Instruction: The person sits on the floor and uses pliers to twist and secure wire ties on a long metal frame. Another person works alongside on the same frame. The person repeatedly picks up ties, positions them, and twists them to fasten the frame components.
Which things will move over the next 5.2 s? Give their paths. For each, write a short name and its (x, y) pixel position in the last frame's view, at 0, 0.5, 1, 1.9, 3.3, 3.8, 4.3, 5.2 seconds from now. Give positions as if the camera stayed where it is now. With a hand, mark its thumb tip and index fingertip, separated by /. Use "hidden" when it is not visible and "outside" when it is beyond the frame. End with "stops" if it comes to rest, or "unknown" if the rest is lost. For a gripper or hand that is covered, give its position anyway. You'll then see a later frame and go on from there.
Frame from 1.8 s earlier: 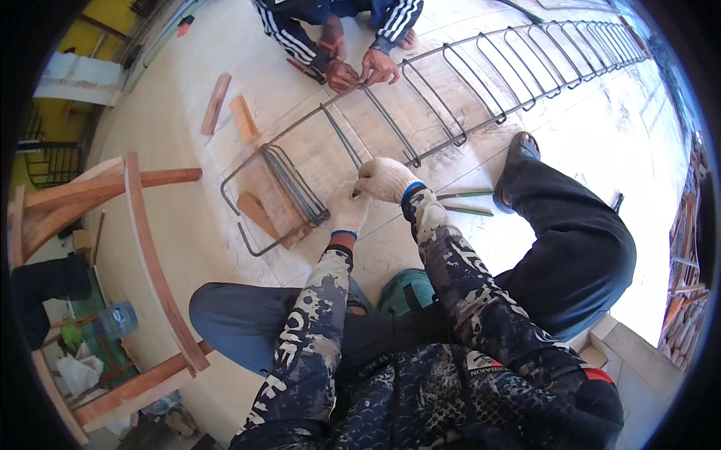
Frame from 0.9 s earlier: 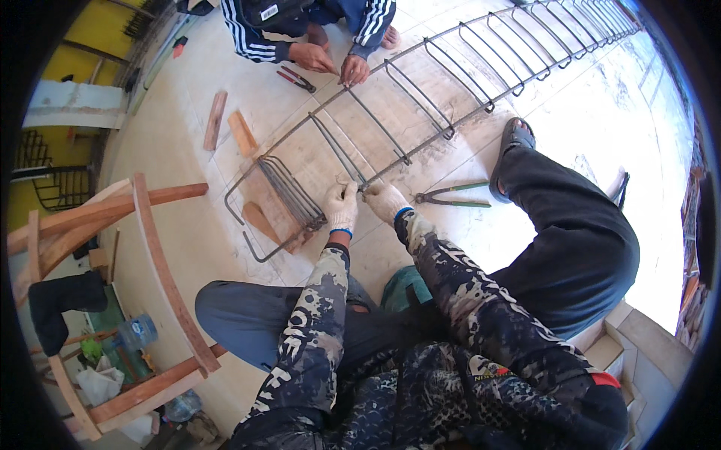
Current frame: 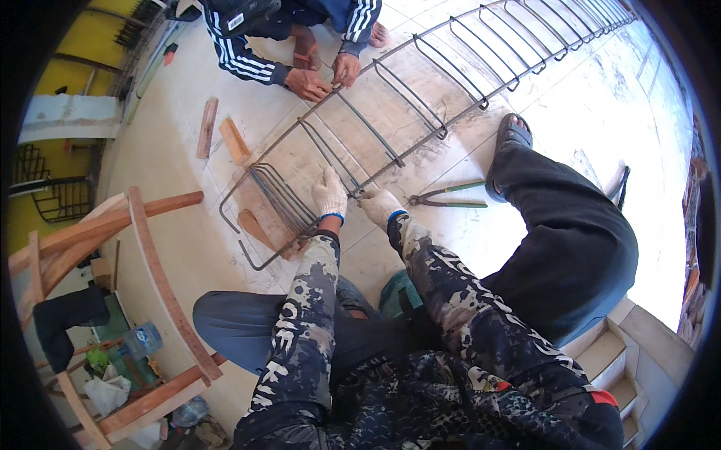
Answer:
green-handled pliers: (440, 197) (440, 197) (440, 197) (440, 197) (415, 215) (377, 215) (360, 221) (354, 227)
left hand: (326, 167)/(337, 182) (335, 191)/(349, 197) (321, 182)/(321, 174) (341, 205)/(336, 198) (367, 220)/(368, 222) (375, 232)/(386, 243) (360, 236)/(374, 240) (375, 256)/(368, 268)
right hand: (359, 205)/(360, 201) (351, 191)/(352, 195) (368, 192)/(368, 200) (382, 171)/(386, 175) (431, 232)/(416, 221) (389, 217)/(392, 223) (363, 223)/(365, 233) (350, 227)/(349, 230)

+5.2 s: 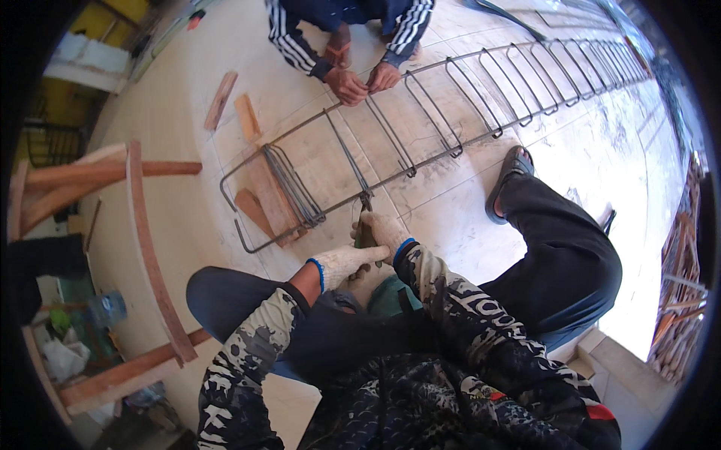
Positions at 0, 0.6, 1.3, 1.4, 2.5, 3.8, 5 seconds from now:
green-handled pliers: (365, 223) (359, 215) (345, 217) (344, 218) (359, 215) (326, 238) (345, 231)
thin wire tie: (366, 193) (370, 192) (360, 198) (359, 200) (358, 197) (346, 199) (358, 198)
left hand: (382, 254)/(370, 266) (349, 222)/(360, 235) (331, 259)/(310, 236) (331, 260)/(311, 238) (353, 250)/(333, 257) (315, 146)/(295, 148) (330, 140)/(336, 148)
right hand: (354, 224)/(352, 227) (355, 197)/(344, 202) (337, 199)/(327, 204) (338, 201)/(326, 207) (356, 183)/(353, 200) (327, 219)/(318, 224) (333, 222)/(327, 226)

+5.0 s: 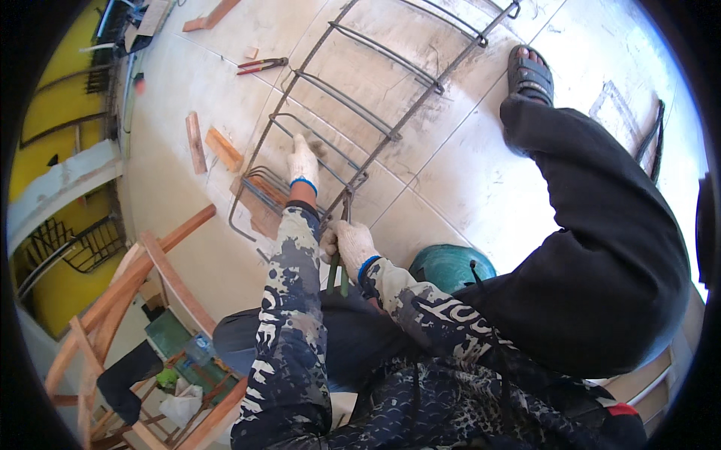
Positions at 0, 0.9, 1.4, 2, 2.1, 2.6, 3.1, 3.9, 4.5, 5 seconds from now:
green-handled pliers: (342, 236) (362, 227) (366, 224) (393, 209) (388, 210) (372, 225) (358, 229) (365, 223) (364, 225) (378, 224)
thin wire tie: (351, 187) (347, 182) (352, 179) (368, 171) (363, 172) (352, 181) (343, 184) (351, 180) stops
left hand: (301, 133)/(314, 135) (349, 156)/(357, 162) (348, 156)/(353, 169) (353, 150)/(356, 167) (346, 155)/(352, 172) stops
right hand: (334, 224)/(329, 232) (354, 215)/(343, 221) (356, 217)/(350, 219) (385, 226)/(389, 224) (391, 226)/(392, 221) (363, 222)/(356, 223) (357, 221)/(335, 221) (361, 215)/(343, 218) (356, 218)/(342, 220) (364, 219)/(361, 222)

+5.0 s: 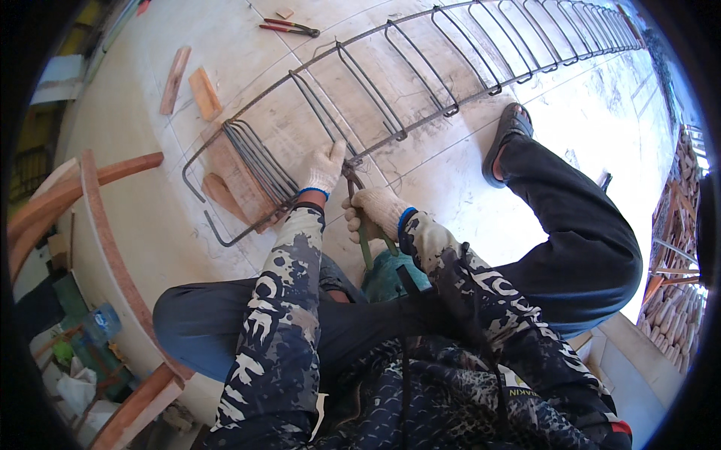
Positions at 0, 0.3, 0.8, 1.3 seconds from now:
green-handled pliers: (364, 211) (362, 209) (371, 238) (361, 222)
left hand: (344, 141)/(338, 157) (345, 142)/(337, 159) (346, 168)/(340, 152) (355, 169)/(352, 164)
right hand: (353, 203)/(345, 206) (357, 211)/(348, 208) (362, 254)/(364, 252) (358, 232)/(370, 234)

